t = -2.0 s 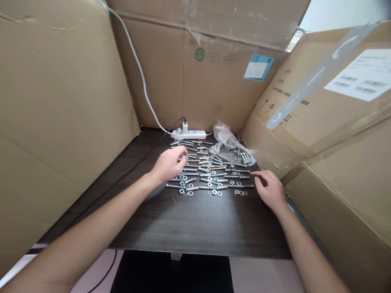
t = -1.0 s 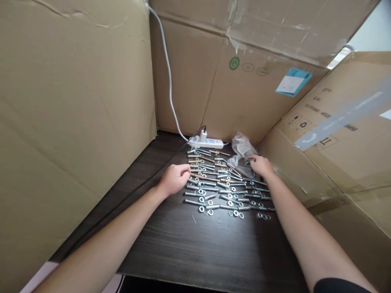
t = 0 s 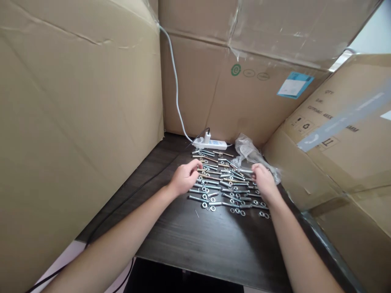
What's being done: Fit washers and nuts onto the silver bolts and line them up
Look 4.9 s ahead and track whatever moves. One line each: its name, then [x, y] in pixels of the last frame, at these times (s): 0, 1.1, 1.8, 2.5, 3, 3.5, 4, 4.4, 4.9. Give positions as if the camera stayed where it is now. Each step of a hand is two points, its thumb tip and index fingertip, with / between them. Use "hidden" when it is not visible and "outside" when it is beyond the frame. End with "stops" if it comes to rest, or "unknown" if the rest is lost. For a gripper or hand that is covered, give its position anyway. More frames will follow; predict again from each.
silver bolt: [246, 170] [229, 189] [230, 193] [232, 190] [230, 193] stops
left hand: [198, 174]/[203, 172] [220, 187]/[223, 183] [222, 188]/[218, 195] [222, 192]/[225, 187] [223, 186]/[214, 198] [222, 193]/[225, 187] [224, 191]/[219, 197] [222, 189]/[219, 199] [224, 192]/[220, 196]
right hand: [255, 169]/[252, 171] [226, 190]/[225, 187] [222, 195]/[225, 192] [226, 192]/[228, 190] [223, 196]/[225, 192] [225, 193]/[228, 190] [223, 197]/[227, 194] stops

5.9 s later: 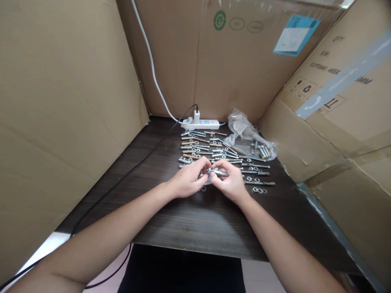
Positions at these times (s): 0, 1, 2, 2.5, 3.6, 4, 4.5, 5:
left hand: [207, 175]/[210, 172] [206, 168]/[214, 166] [208, 175]/[203, 183] [206, 171]/[209, 172] [208, 171]/[209, 172] [209, 171]/[205, 176] [207, 171]/[209, 171] [209, 171]/[206, 177]

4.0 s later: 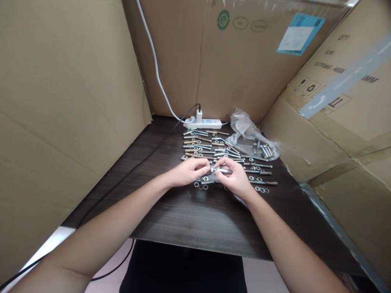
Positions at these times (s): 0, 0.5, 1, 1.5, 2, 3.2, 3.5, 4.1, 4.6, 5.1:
silver washer: hidden hidden hidden hidden hidden hidden [214, 169] [205, 171] stops
right hand: [214, 174]/[217, 171] [215, 173]/[217, 170] [215, 173]/[217, 171] [214, 173]/[216, 170] [215, 174]/[217, 171] [214, 175]/[215, 171] [214, 174]/[216, 170] [209, 175]/[207, 170] stops

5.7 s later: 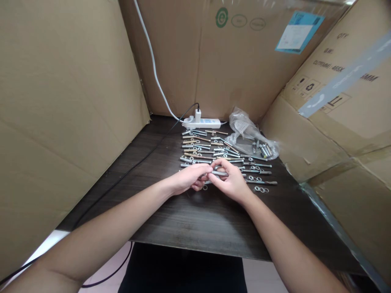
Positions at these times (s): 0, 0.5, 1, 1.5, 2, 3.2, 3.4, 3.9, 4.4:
silver bolt: [219, 173] [216, 170] [209, 182] [204, 194] [204, 191] stops
left hand: [215, 170]/[211, 175] [212, 169]/[207, 174] [186, 184]/[181, 187] [184, 187]/[183, 186] [186, 188]/[184, 189] [181, 198]/[184, 204] [189, 202]/[191, 207] [192, 197]/[201, 198] [202, 216]/[205, 217]
right hand: [209, 176]/[211, 171] [215, 170]/[210, 169] [214, 184]/[212, 187] [209, 196]/[208, 197] [209, 193]/[208, 192] [198, 207]/[196, 207] [210, 208]/[206, 208] [231, 211]/[226, 212] [229, 209]/[228, 213]

